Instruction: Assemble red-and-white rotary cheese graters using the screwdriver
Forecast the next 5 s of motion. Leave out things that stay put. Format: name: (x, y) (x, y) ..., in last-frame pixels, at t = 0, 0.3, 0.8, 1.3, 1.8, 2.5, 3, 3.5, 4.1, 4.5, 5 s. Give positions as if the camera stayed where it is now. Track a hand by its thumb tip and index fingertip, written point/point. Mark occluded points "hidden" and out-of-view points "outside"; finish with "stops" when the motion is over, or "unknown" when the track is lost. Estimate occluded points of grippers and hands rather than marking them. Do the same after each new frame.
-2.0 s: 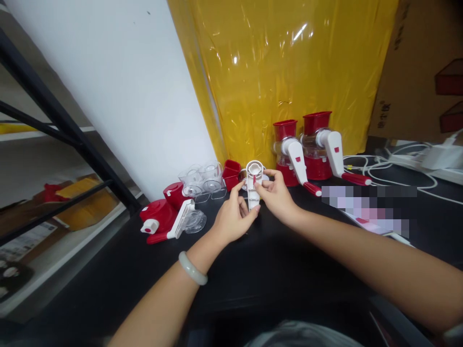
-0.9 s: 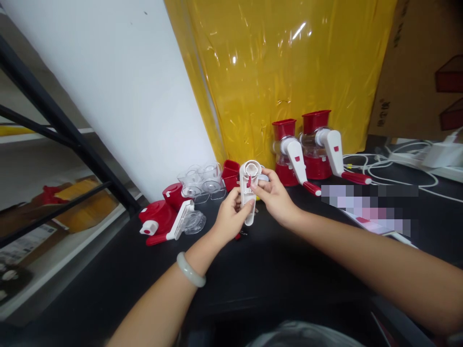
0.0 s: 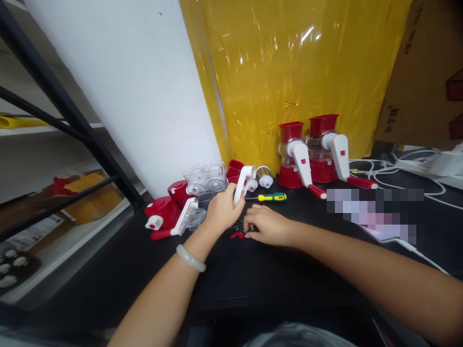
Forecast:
white crank handle with red grip: (241, 186) (239, 186) (234, 184) (231, 183) (240, 187) (247, 192) stops
left hand: (241, 196)/(239, 193) (239, 196)/(237, 193) (235, 195)/(232, 192) (231, 193)/(229, 191) (241, 198)/(237, 197) (249, 203)/(246, 200) (249, 204)/(248, 201) (252, 204)/(252, 201) (251, 199)/(249, 199) (253, 200)/(250, 200) (253, 203)/(251, 201)
right hand: (247, 236)/(246, 233) (246, 232)/(248, 229) (242, 221)/(241, 219) (237, 216)/(238, 215) (250, 195)/(258, 193) (253, 195)/(259, 194) (252, 197)/(257, 195) (252, 197)/(259, 194) (257, 184)/(264, 189) (251, 193)/(253, 198) (252, 194)/(250, 199)

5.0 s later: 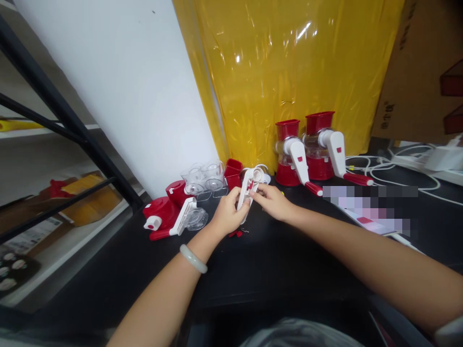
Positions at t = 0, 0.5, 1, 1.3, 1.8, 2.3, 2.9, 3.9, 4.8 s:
white crank handle with red grip: (245, 190) (245, 190) (241, 188) (228, 195) (223, 203) (220, 205) (219, 204) (214, 218) (214, 218)
clear plastic grater housing: (195, 181) (195, 181) (195, 181) (195, 181) (195, 181) (195, 181) (195, 181) (204, 181) (204, 164)
left hand: (250, 201)/(248, 200) (249, 201)/(248, 201) (242, 197)/(240, 198) (228, 204)/(223, 204) (224, 213)/(218, 209) (218, 217)/(217, 215) (219, 217)/(214, 209) (210, 174)/(209, 173) (202, 158)/(202, 157)
right hand: (249, 193)/(247, 197) (249, 194)/(248, 198) (249, 194)/(253, 202) (250, 197)/(255, 204) (250, 198)/(255, 205) (249, 199)/(254, 206) (249, 200)/(254, 207) (276, 197)/(266, 191) (276, 194)/(268, 191)

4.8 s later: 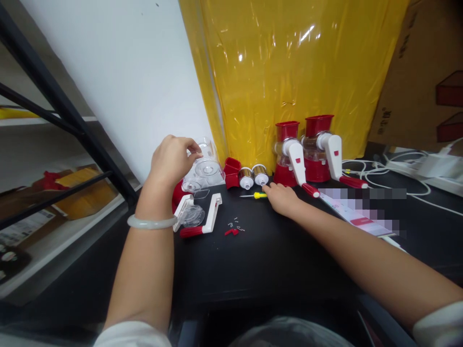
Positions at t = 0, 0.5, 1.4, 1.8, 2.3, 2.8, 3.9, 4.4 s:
clear plastic grater housing: (203, 162) (245, 191) stops
small clear plastic cover: hidden hidden hidden (192, 213) (193, 193) (226, 155) (235, 170) (236, 172)
left hand: (201, 155)/(201, 154) (242, 180)/(241, 180) (201, 203)/(199, 195) (201, 217)/(185, 213) (202, 201)/(190, 191) (232, 165)/(220, 141) (236, 171)/(233, 172) (236, 173)/(231, 177)
right hand: (273, 194)/(265, 191) (277, 192)/(271, 189) (277, 192)/(271, 190) (277, 193)/(271, 191) (277, 193)/(271, 192) (272, 170)/(264, 166) (235, 169)/(233, 170) (234, 172)/(234, 172)

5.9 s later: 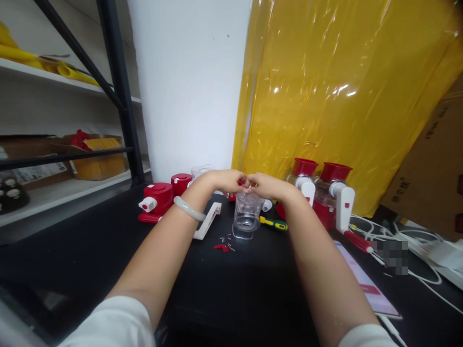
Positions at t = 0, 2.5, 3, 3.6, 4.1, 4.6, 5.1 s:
left hand: (248, 195)/(246, 190) (246, 179)/(242, 178) (247, 177)/(243, 175) (233, 178)/(228, 180) (218, 237)/(220, 235) (219, 239)/(228, 240) (221, 238)/(226, 241)

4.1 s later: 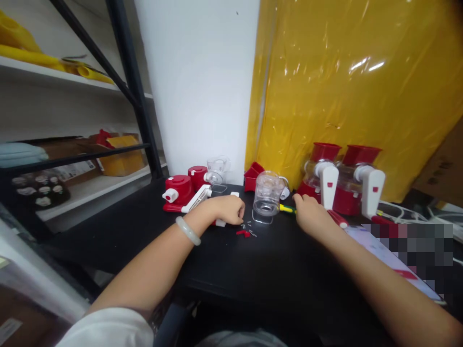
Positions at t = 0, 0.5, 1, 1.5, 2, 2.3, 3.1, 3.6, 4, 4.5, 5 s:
green and yellow screwdriver: (287, 209) (288, 209) (294, 204) (322, 197) (325, 209) (319, 209) (318, 205) stops
small metal screw: hidden hidden hidden (250, 223) (251, 221) (252, 219) (260, 220) stops
left hand: (238, 223)/(240, 222) (239, 225)/(248, 226) (242, 224)/(247, 227) (245, 224)/(248, 225) (249, 221)/(250, 221) (252, 220)/(250, 218) (261, 224)/(257, 221) (262, 223)/(257, 220) (262, 221)/(257, 216) (265, 224)/(261, 225) (266, 224)/(259, 224)
right hand: (300, 208)/(295, 202) (292, 213)/(298, 211) (295, 203)/(299, 204) (323, 186)/(327, 190) (321, 194)/(321, 199) (311, 196)/(312, 201) (319, 190)/(315, 198) (318, 190)/(314, 197) (317, 190)/(313, 197) (318, 189)/(315, 196) (313, 190)/(312, 197)

